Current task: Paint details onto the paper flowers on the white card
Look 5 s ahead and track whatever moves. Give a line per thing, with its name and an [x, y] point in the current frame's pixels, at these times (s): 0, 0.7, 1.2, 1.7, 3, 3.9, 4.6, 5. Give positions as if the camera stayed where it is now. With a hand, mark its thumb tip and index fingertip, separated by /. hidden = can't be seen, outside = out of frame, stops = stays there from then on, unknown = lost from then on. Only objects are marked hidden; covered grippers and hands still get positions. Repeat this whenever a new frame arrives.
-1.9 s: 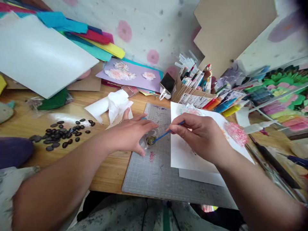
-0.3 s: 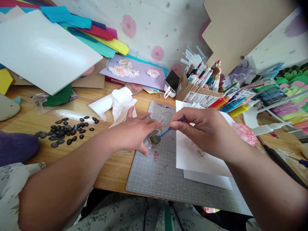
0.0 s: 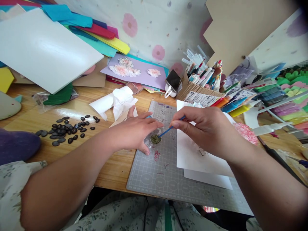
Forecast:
thin blue paintbrush: [171, 128] [171, 126] [169, 129] [177, 125] [181, 129] [167, 127] [171, 123] [176, 130]
right hand: [173, 123]/[175, 128] [173, 122]/[175, 127] [168, 123]/[171, 130] [184, 119]/[185, 123] [186, 125]/[186, 129] [167, 121]/[172, 128] [172, 116]/[174, 122] [182, 126]/[182, 129]

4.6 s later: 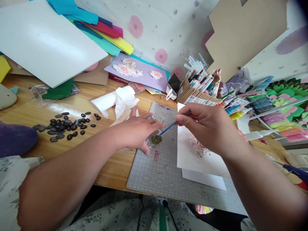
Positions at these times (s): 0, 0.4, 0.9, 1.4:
thin blue paintbrush: [174, 124] [178, 131] [179, 130] [181, 129]
right hand: [176, 118]/[177, 123] [184, 127]/[183, 130] stops

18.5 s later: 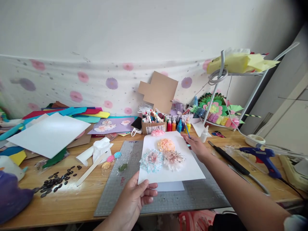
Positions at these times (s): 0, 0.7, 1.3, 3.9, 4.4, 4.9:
thin blue paintbrush: [188, 132] [190, 131] [191, 138] [188, 143] [172, 146] [209, 137]
white card with paper flowers: [167, 157] [165, 160] [171, 170] [166, 170] [148, 165] [141, 160]
clear plastic paint palette: [115, 164] [115, 164] [115, 164] [116, 164] [87, 162] [145, 159]
left hand: [151, 178]/[149, 171] [139, 149]/[148, 149] [142, 155]/[142, 150] [107, 165]/[104, 160] [73, 165]/[70, 159] [126, 158]/[121, 148]
right hand: [183, 136]/[182, 136] [183, 139]/[180, 140] [187, 147]/[184, 149] [190, 151]/[193, 156] [173, 154]/[171, 158] [207, 143]/[203, 142]

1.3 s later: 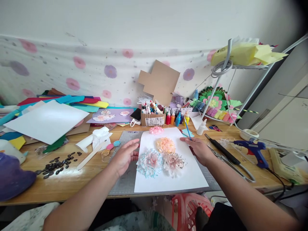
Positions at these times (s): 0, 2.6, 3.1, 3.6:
thin blue paintbrush: [188, 130] [185, 134] [169, 136] [205, 129]
white card with paper flowers: [167, 159] [162, 159] [145, 154] [138, 150]
clear plastic paint palette: [111, 150] [115, 152] [86, 149] [143, 147]
left hand: [140, 144]/[140, 140] [105, 152]/[103, 148] [71, 151]/[68, 146] [124, 144]/[120, 135]
right hand: [183, 138]/[181, 140] [186, 142]/[188, 146] [169, 144]/[168, 147] [203, 135]/[199, 134]

